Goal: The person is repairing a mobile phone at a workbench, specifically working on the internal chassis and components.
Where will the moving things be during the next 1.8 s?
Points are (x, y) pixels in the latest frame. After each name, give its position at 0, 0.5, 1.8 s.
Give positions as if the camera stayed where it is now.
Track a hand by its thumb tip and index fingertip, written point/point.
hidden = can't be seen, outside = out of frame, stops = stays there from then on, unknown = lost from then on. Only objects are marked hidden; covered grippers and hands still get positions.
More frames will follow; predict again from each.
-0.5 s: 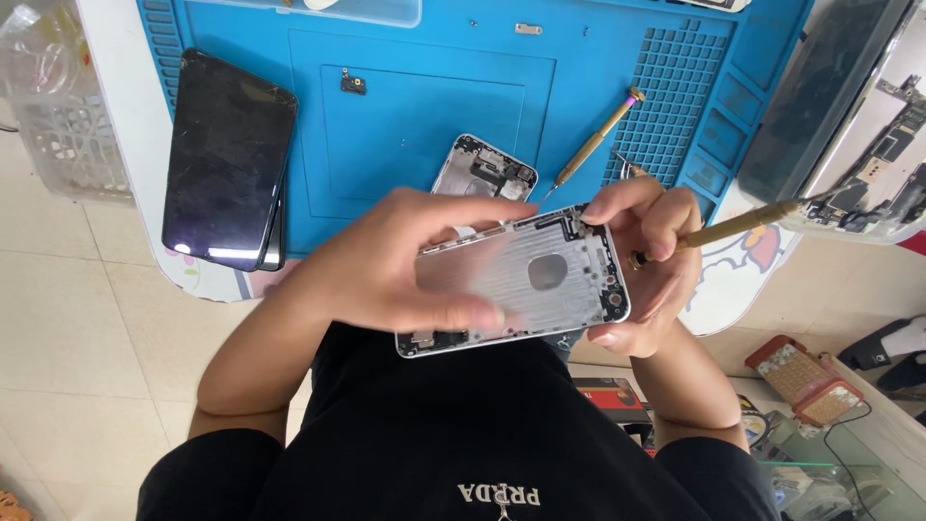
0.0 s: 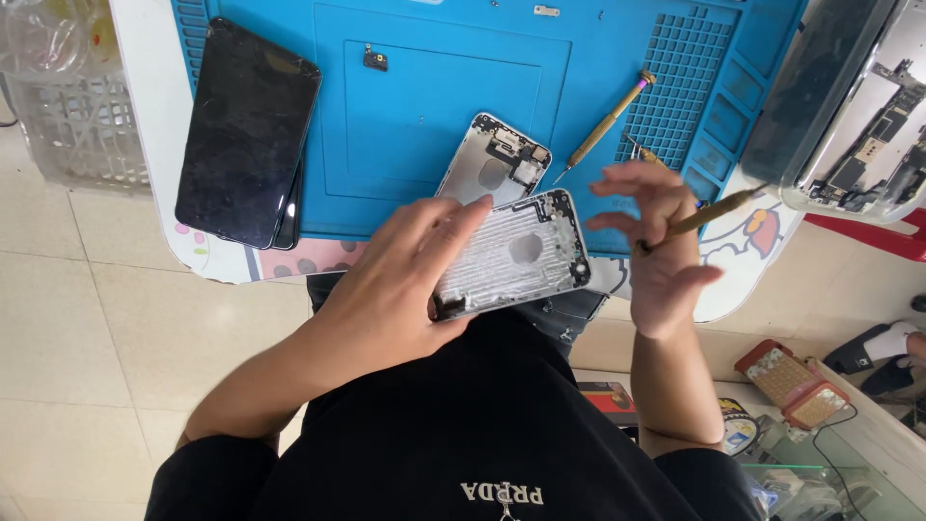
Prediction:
silver phone back housing with ribbed interior: (505, 258) (504, 239) (495, 235)
gold precision screwdriver: (706, 216) (566, 151) (478, 129)
left hand: (475, 321)/(484, 199) (479, 301)/(481, 196) (480, 289)/(483, 203)
right hand: (721, 265)/(656, 231) (564, 164)/(551, 123) (468, 142)/(468, 123)

